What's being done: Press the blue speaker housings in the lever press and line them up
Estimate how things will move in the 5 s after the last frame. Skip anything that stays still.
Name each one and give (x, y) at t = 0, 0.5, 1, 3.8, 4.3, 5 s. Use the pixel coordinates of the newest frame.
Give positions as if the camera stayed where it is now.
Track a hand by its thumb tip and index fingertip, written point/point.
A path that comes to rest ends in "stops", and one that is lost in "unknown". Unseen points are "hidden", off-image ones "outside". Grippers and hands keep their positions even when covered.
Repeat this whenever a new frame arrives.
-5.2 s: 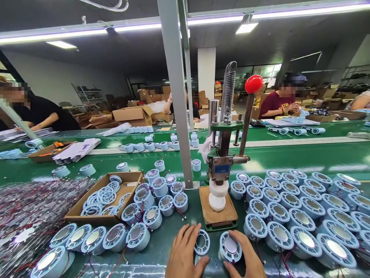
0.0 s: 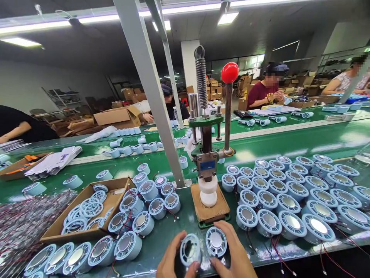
blue speaker housing: (216, 242) (208, 244) (194, 212) (247, 144) (247, 144) hidden
blue plastic ring cover: hidden (208, 242) (193, 209) (247, 141) (247, 141) hidden
right hand: (221, 262)/(210, 227) (215, 260)/(209, 224) (235, 169)/(224, 142) unknown

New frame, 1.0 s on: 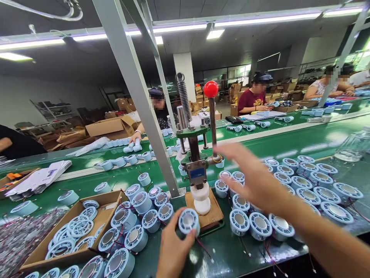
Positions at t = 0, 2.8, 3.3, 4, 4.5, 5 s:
blue speaker housing: (189, 223) (238, 150) (238, 150) hidden hidden hidden
blue plastic ring cover: (188, 220) (237, 147) (237, 147) hidden hidden hidden
blue speaker housing: hidden hidden hidden (231, 256) (206, 262) (204, 259)
blue plastic ring cover: hidden hidden hidden (190, 260) (203, 263) (204, 257)

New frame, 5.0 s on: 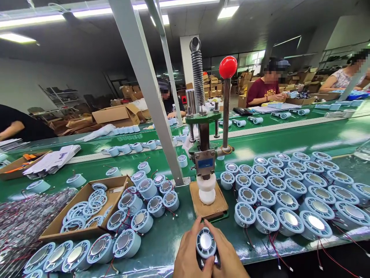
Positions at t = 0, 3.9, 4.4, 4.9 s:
blue speaker housing: (206, 244) (240, 145) hidden hidden
blue plastic ring cover: (206, 242) (240, 141) hidden hidden
blue speaker housing: hidden hidden (258, 209) (221, 238)
left hand: (201, 260)/(200, 219) (201, 167)/(199, 158) (182, 260)/(183, 231) (187, 250)/(184, 224)
right hand: (210, 261)/(203, 221) (239, 142)/(241, 139) (255, 204)/(241, 190) (222, 248)/(214, 226)

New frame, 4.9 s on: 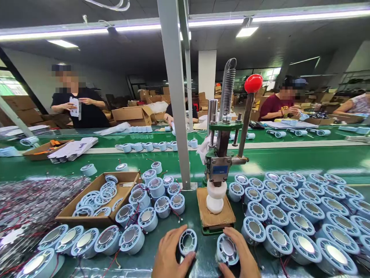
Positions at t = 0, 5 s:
right hand: (228, 261)/(221, 235) (261, 183)/(252, 169)

